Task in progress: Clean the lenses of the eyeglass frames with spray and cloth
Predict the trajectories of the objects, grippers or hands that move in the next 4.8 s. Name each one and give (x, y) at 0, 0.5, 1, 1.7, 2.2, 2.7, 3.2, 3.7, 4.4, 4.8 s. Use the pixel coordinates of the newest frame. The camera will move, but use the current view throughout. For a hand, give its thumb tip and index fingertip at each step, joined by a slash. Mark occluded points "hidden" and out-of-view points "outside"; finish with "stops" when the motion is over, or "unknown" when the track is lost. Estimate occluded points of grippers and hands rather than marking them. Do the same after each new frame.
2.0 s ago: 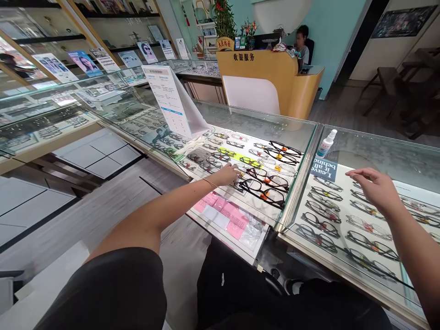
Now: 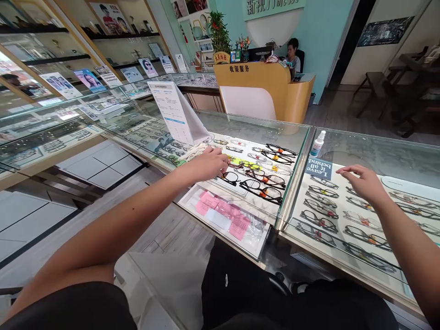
left hand: (221, 172)/(221, 174) (220, 174)/(224, 173) (225, 168)/(230, 163) (228, 169)/(231, 166) (246, 232)/(242, 233) (249, 175)/(251, 172) (244, 171)/(246, 172) (248, 168)/(249, 168) (249, 170)/(249, 170) (249, 172)/(250, 173)

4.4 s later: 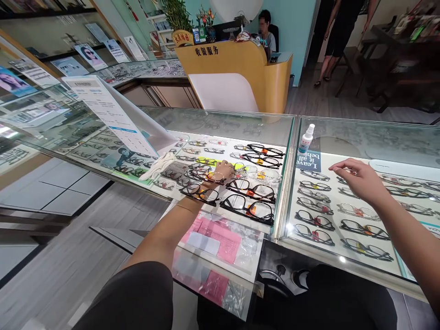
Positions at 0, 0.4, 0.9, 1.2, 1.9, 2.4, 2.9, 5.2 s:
black eyeglasses with red tag: (225, 175) (227, 177) (231, 213) (230, 242) (218, 150) (225, 153) stops
left hand: (234, 175)/(234, 175) (233, 179)/(235, 180) (221, 223)/(223, 224) (213, 264)/(214, 270) (208, 167)/(208, 167) (215, 167)/(218, 165) (215, 168)/(220, 161) unknown

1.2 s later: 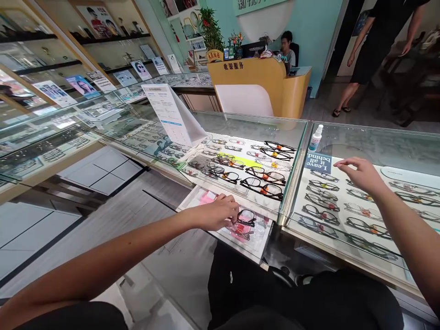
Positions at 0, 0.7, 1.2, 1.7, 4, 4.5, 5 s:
black eyeglasses with red tag: (243, 218) (239, 143) (244, 147) stops
left hand: (231, 224)/(231, 228) (233, 152)/(232, 153) (236, 155)/(239, 155) (237, 155)/(241, 150) unknown

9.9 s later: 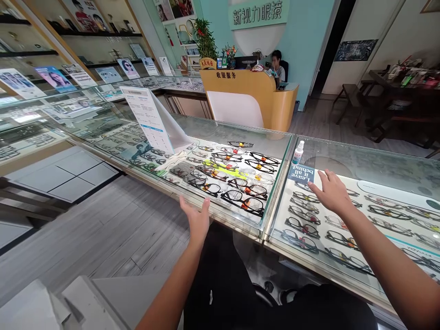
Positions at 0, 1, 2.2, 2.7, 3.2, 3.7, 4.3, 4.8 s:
black eyeglasses with red tag: (226, 157) (226, 157) (233, 153) (237, 150) stops

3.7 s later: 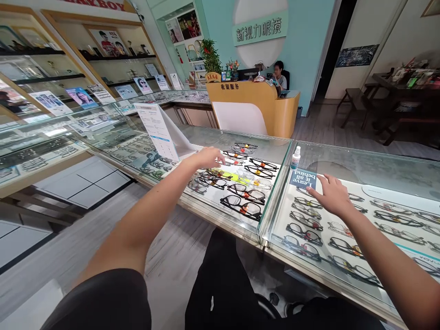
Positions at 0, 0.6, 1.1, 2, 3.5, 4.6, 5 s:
thick black eyeglasses with orange tag: (241, 205) (241, 205) (241, 205) (241, 205) (266, 182) (309, 160) (307, 159)
left hand: (221, 166)/(225, 165) (218, 170)/(221, 168) (220, 174)/(222, 171) (261, 170)/(260, 168) (270, 182)/(264, 181) (308, 162)/(303, 163) (305, 163)/(302, 164)

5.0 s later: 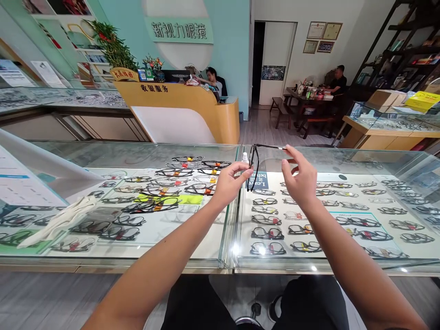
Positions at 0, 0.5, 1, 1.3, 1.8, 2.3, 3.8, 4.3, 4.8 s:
thick black eyeglasses with orange tag: (254, 167) (257, 169) (237, 155) (259, 167) (268, 166) (273, 167) (263, 174) (258, 179) (260, 176)
small white spray bottle: (245, 159) (245, 159) (245, 159) (245, 159) (245, 159) (245, 164) (225, 171) (239, 179) (240, 179)
left hand: (253, 171)/(251, 173) (255, 172)/(253, 173) (239, 158)/(236, 160) (258, 175)/(254, 175) (254, 170)/(256, 166) (256, 175)/(252, 162) (213, 147)/(225, 180) (243, 164)/(244, 183) (246, 165)/(245, 185)
right hand: (286, 161)/(284, 147) (265, 178)/(259, 168) (265, 175)/(265, 176) (253, 185)/(253, 169) (259, 177)/(256, 168) (265, 171)/(261, 163) (262, 180)/(254, 179) (258, 189)/(248, 188) (262, 183)/(251, 181)

